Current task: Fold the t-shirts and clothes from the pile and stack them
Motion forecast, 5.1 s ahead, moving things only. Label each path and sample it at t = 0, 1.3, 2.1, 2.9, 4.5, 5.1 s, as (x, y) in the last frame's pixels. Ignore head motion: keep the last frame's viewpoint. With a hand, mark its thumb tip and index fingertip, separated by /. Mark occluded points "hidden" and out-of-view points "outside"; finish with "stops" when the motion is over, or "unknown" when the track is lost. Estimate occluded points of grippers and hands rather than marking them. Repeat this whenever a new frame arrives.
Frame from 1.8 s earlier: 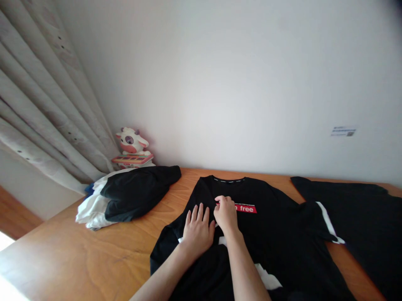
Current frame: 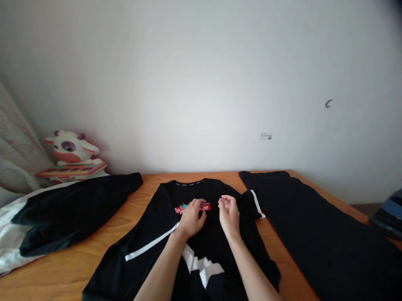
black t-shirt with white trim and red logo: (204, 241) (209, 250) (198, 255) (198, 254) (182, 257) (183, 258)
left hand: (202, 211)/(206, 203) (225, 209)/(222, 206) (211, 206)/(212, 203) (209, 208)/(211, 206) (207, 214)/(206, 207) (200, 210)/(202, 209)
right hand: (223, 198)/(222, 197) (251, 207)/(254, 203) (227, 233)/(227, 216) (250, 227)/(240, 216) unknown

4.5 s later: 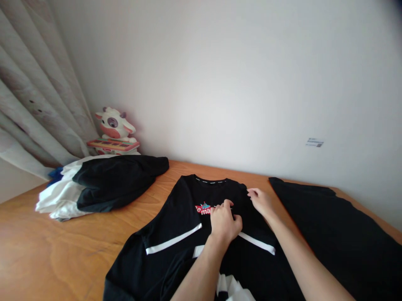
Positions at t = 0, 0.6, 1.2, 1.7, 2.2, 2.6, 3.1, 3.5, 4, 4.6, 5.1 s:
black t-shirt with white trim and red logo: (204, 249) (205, 249) (215, 252) (223, 254) (224, 252) (215, 248) (215, 242) (215, 240) (219, 225) (219, 225) (221, 228)
left hand: (236, 215)/(235, 207) (228, 209)/(230, 207) (251, 226)/(247, 213) (263, 205)/(252, 196) (254, 202)/(247, 193) (262, 233)/(254, 218) (190, 228)/(184, 211) (192, 226)/(186, 208) (199, 201)/(194, 190) (199, 205)/(196, 210) (189, 252)/(195, 218)

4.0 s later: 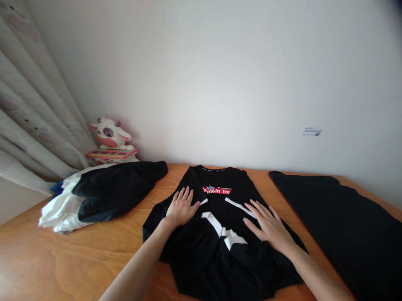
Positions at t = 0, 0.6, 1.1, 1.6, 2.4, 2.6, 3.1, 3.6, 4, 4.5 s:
left hand: (198, 203)/(193, 191) (197, 206)/(195, 212) (188, 255)/(193, 221) (182, 225)/(188, 219) (156, 212)/(162, 201) (167, 204)/(167, 208) (160, 221)/(163, 203) (178, 222)/(178, 216) (165, 230)/(169, 223) (157, 214)/(150, 216)
right hand: (246, 220)/(245, 205) (245, 218)/(244, 204) (279, 216)/(270, 214) (264, 261)/(260, 238) (306, 238)/(291, 229) (299, 225)/(277, 226) (290, 241)/(292, 242) (273, 241)/(266, 232) (282, 243)/(274, 233) (297, 235)/(306, 237)

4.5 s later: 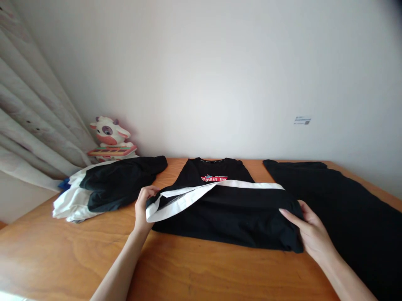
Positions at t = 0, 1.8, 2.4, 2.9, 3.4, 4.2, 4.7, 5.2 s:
black t-shirt with white trim and red logo: (220, 205) (220, 234) (214, 200) (216, 231) (213, 241) (217, 221) (219, 223) (218, 230)
left hand: (159, 200)/(153, 201) (122, 229)/(123, 222) (155, 217)/(145, 219) (129, 248)/(124, 246) (155, 209)/(148, 212) (172, 183)/(165, 178) (137, 238)/(129, 238) (119, 266)/(128, 243)
right hand: (281, 208)/(289, 210) (333, 269)/(320, 246) (283, 226)/(289, 233) (312, 261)/(321, 259) (278, 216)/(281, 223) (261, 185)/(267, 192) unknown

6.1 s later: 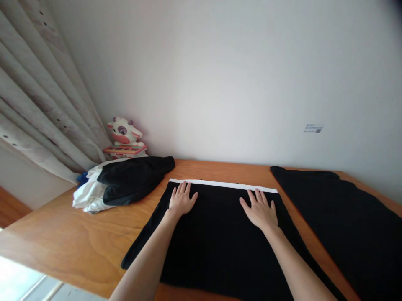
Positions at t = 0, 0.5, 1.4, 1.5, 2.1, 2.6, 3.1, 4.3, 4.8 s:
black t-shirt with white trim and red logo: (223, 230) (220, 229) (221, 230) (221, 231) (218, 235) (228, 233) (359, 246) outside (242, 175)
left hand: (196, 194)/(190, 185) (214, 194)/(208, 185) (186, 185)/(186, 182) (185, 185)/(184, 183) (191, 192)/(186, 189) (203, 185)/(202, 184) (298, 139)/(292, 133) outside (212, 206)/(217, 202)
right hand: (242, 199)/(250, 191) (227, 194)/(229, 188) (252, 191)/(258, 186) (253, 191)/(258, 188) (254, 200)/(262, 200) (280, 232)/(280, 230) outside outside (342, 239)/(344, 227)

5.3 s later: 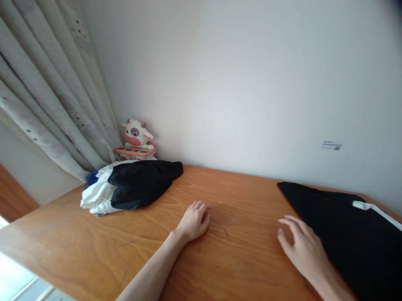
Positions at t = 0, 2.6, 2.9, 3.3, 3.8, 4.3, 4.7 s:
black garment with gray print: (142, 183) (163, 180) (204, 208) (212, 211) (218, 209) (211, 209) (222, 214)
left hand: (208, 215)/(212, 211) (182, 187)/(182, 195) (229, 245)/(228, 266) (202, 196)/(202, 204) (191, 200)/(185, 191) (219, 226)/(230, 226) (222, 227)/(227, 215)

